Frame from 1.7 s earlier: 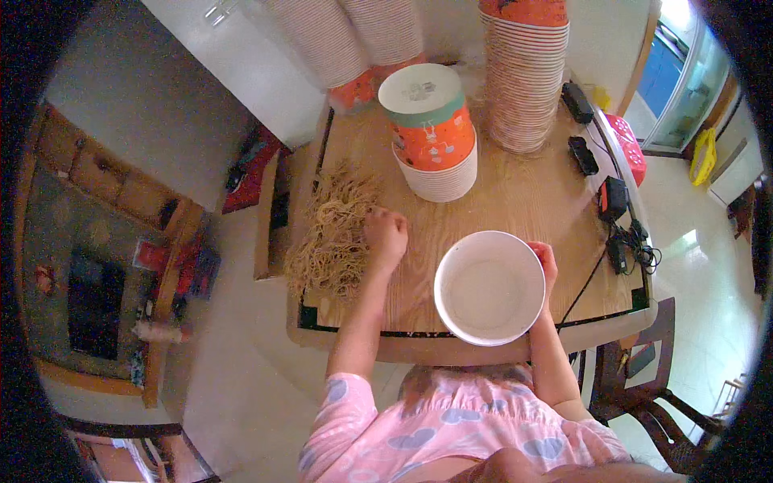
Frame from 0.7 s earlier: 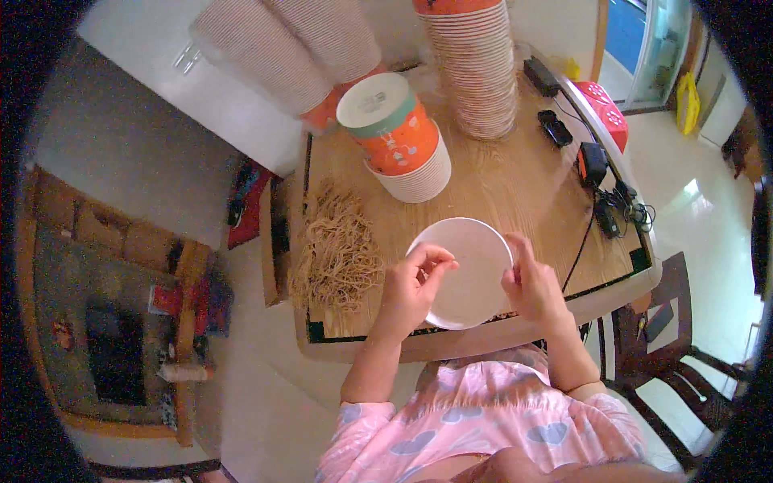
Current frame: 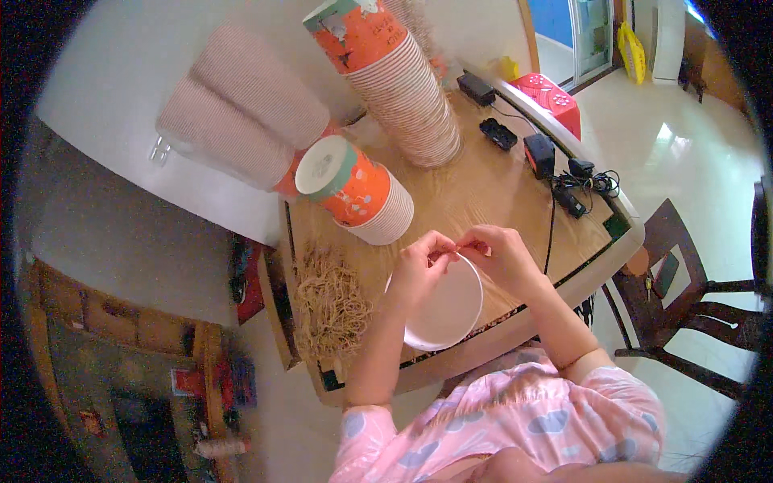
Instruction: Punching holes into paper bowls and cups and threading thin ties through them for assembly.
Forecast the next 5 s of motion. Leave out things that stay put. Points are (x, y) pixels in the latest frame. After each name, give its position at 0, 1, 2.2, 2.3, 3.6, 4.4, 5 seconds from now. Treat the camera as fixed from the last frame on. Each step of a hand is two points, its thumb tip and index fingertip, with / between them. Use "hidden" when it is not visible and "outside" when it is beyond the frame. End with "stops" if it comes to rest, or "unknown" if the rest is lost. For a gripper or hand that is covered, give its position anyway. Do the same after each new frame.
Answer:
orange paper bucket with white interior: (440, 302) (438, 307) (439, 305) (439, 305) (437, 307) (429, 301) (411, 263)
thin twine strand: (454, 250) hidden hidden hidden hidden (459, 275) (449, 282)
left hand: (452, 254)/(452, 247) (436, 261)/(434, 261) (445, 269)/(441, 268) (443, 270)/(439, 269) (442, 269)/(438, 270) (457, 272)/(444, 271) (426, 297)/(427, 292)
right hand: (463, 252)/(462, 238) (462, 280)/(467, 265) (466, 251)/(471, 252) (467, 251)/(470, 251) (454, 262)/(450, 263) (463, 260)/(461, 269) (458, 276)/(456, 285)

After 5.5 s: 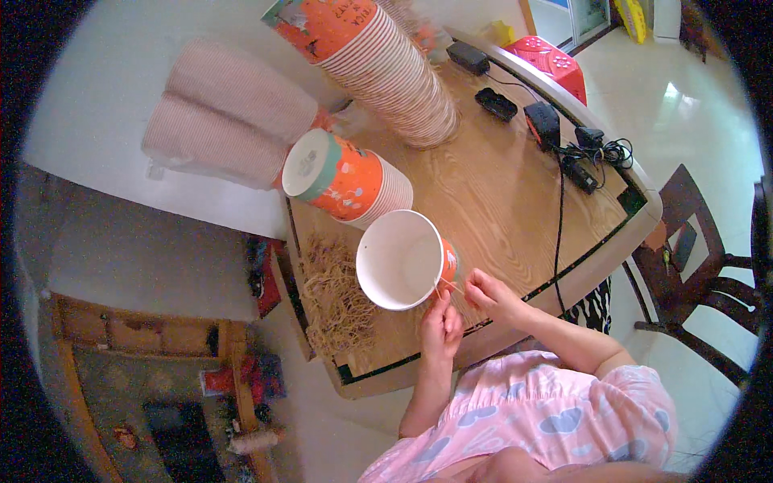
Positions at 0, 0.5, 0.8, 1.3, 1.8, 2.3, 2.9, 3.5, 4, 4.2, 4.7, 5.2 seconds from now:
thin twine strand: (448, 285) (450, 288) (451, 290) (451, 295) (443, 300) (441, 302) (440, 311) (445, 305) stops
left hand: (442, 296)/(451, 290) (445, 295)/(451, 290) (447, 296)/(453, 291) (447, 297)/(451, 295) (446, 297)/(449, 299) (444, 302)/(444, 309) (450, 310)/(441, 319) (456, 313)/(449, 308) (449, 308)/(451, 306) stops
right hand: (466, 285)/(470, 292) (463, 306)/(463, 288) (459, 308)/(461, 303) (462, 298)/(463, 305) (466, 295)/(474, 303) (464, 296)/(473, 304) (452, 308)/(455, 303) (457, 309)/(457, 301) (464, 301)/(463, 296) (462, 303)/(462, 298) (466, 309)/(462, 301) (462, 305)/(455, 302)

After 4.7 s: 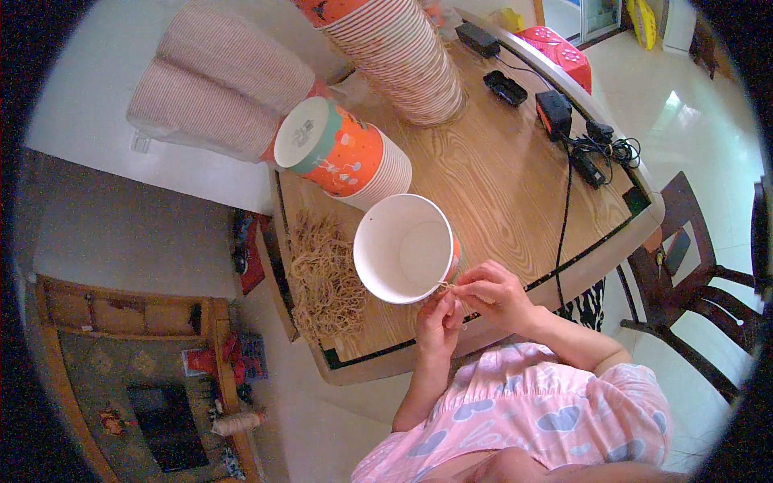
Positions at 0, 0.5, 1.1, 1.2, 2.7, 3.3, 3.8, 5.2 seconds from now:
orange paper bucket with white interior: (406, 249) (405, 249) (404, 246) (404, 246) (405, 248) (413, 248) (415, 247) (421, 242)
thin twine strand: (446, 287) (446, 289) (443, 290) (443, 290) (449, 298) (453, 292) (461, 287) (472, 288)
left hand: (446, 294)/(450, 288) (448, 294)/(445, 289) (445, 294)/(443, 293) (445, 293)/(443, 292) (441, 301)/(443, 294) (456, 301)/(457, 297) (456, 297)/(461, 298) (467, 303)/(468, 296)
right hand: (465, 298)/(462, 290) (460, 293)/(453, 289) (458, 295)/(453, 287) (458, 293)/(455, 287) (461, 307)/(463, 300) (452, 289)/(452, 289) (459, 283)/(460, 285) (474, 296)/(467, 284)

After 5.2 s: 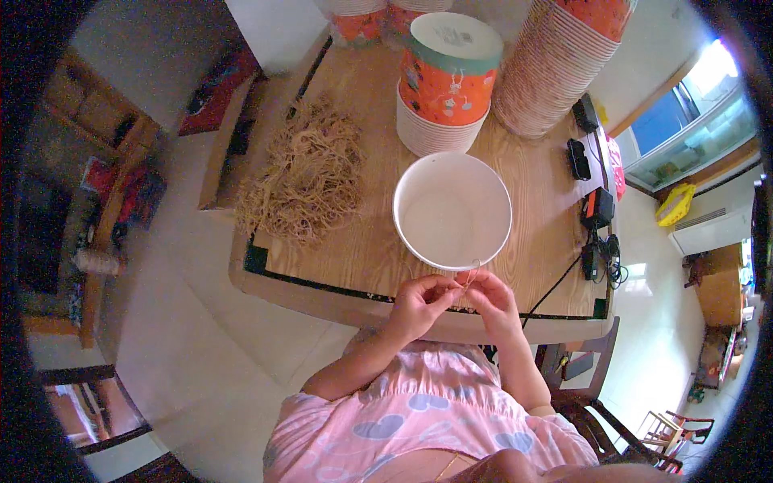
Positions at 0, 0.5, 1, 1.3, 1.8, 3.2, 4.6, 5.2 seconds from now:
thin twine strand: (467, 284) (463, 286) (461, 287) (460, 286) (464, 284) (463, 285) (464, 282) (444, 286)
left hand: (454, 294)/(457, 288) (451, 293)/(451, 287) (452, 292)/(451, 288) (452, 296)/(452, 289) (459, 293)/(459, 281) (462, 291)/(464, 284) (459, 282)/(459, 278) (434, 273)/(434, 261)
right hand: (467, 293)/(465, 277) (467, 289)/(468, 285) (466, 289)/(466, 288) (464, 288)/(462, 284) (461, 292)/(459, 288) (459, 296)/(456, 294) (469, 291)/(468, 290) (461, 278)/(462, 275)

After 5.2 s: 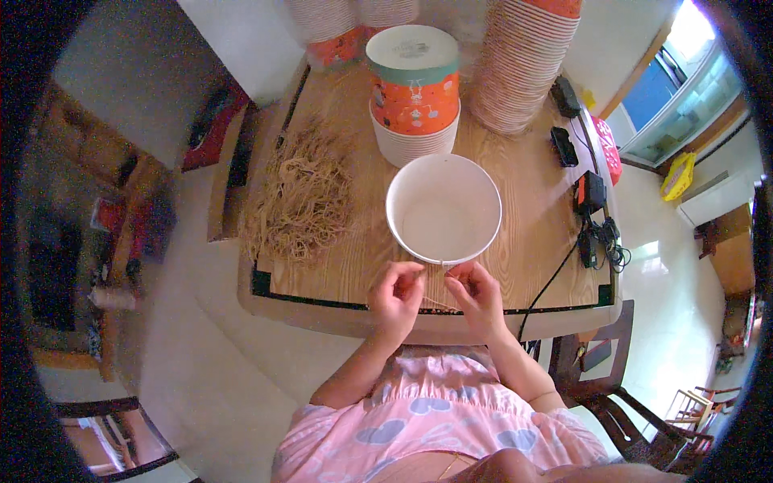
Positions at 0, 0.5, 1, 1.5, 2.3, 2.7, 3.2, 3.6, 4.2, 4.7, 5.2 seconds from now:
orange paper bucket with white interior: (443, 210) (443, 207) (426, 220) (426, 223) (424, 222) (420, 221) (420, 220) (420, 221) (428, 205) (428, 239) (460, 238)
thin twine strand: (435, 290) (450, 264) (449, 264) (443, 268) (441, 265) (439, 263) (437, 262) (436, 263) (461, 290) (532, 275) (476, 261)
left hand: (424, 278)/(422, 267) (444, 264)/(452, 250) (449, 266)/(453, 252) (439, 270)/(451, 251) (437, 268)/(442, 255) (436, 263)/(439, 249) (430, 264)/(430, 252) (429, 265)/(430, 254) (406, 260)/(421, 253) (380, 211)/(395, 211) (455, 307)/(468, 288)
right hand: (451, 281)/(452, 278) (461, 264)/(463, 264) (449, 270)/(450, 265) (446, 277)/(447, 272) (443, 267)/(446, 265) (442, 269)/(446, 267) (445, 267)/(444, 265) (439, 268)/(441, 266) (489, 318)/(485, 320) (593, 307)/(572, 317) (524, 320)/(512, 314)

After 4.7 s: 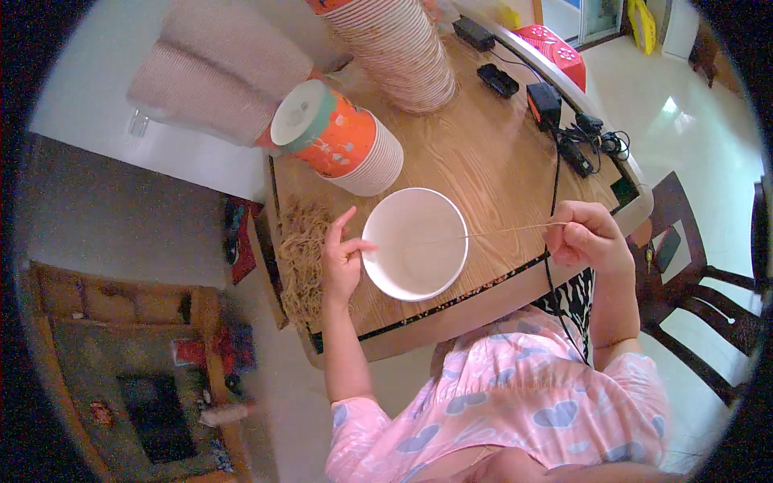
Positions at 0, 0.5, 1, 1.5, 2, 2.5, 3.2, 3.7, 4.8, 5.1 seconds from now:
orange paper bucket with white interior: (414, 244) (412, 236) (412, 236) (412, 236) (416, 234) (420, 234) (410, 241) (410, 239) (427, 202) (426, 202)
thin twine strand: (477, 234) (437, 247) (432, 258) (430, 248) (455, 235) (428, 238) (408, 250) (416, 255) (382, 216) (385, 226)
left hand: (361, 246)/(370, 240) (444, 294)/(439, 274) (441, 279)/(441, 268) (439, 256)/(436, 237) (449, 241)/(449, 236) (447, 241)/(447, 236) (440, 255)/(440, 251) (448, 264)/(437, 260) (446, 257)/(443, 251) (449, 257)/(443, 254)
right hand: (564, 228)/(552, 249) (512, 275)/(499, 275) (498, 262)/(486, 256) (468, 241)/(469, 235) (465, 230)/(471, 232) (471, 239)/(472, 235) (467, 255)/(469, 245) (463, 258)/(464, 253) (452, 266)/(447, 262) (463, 257)/(460, 253)

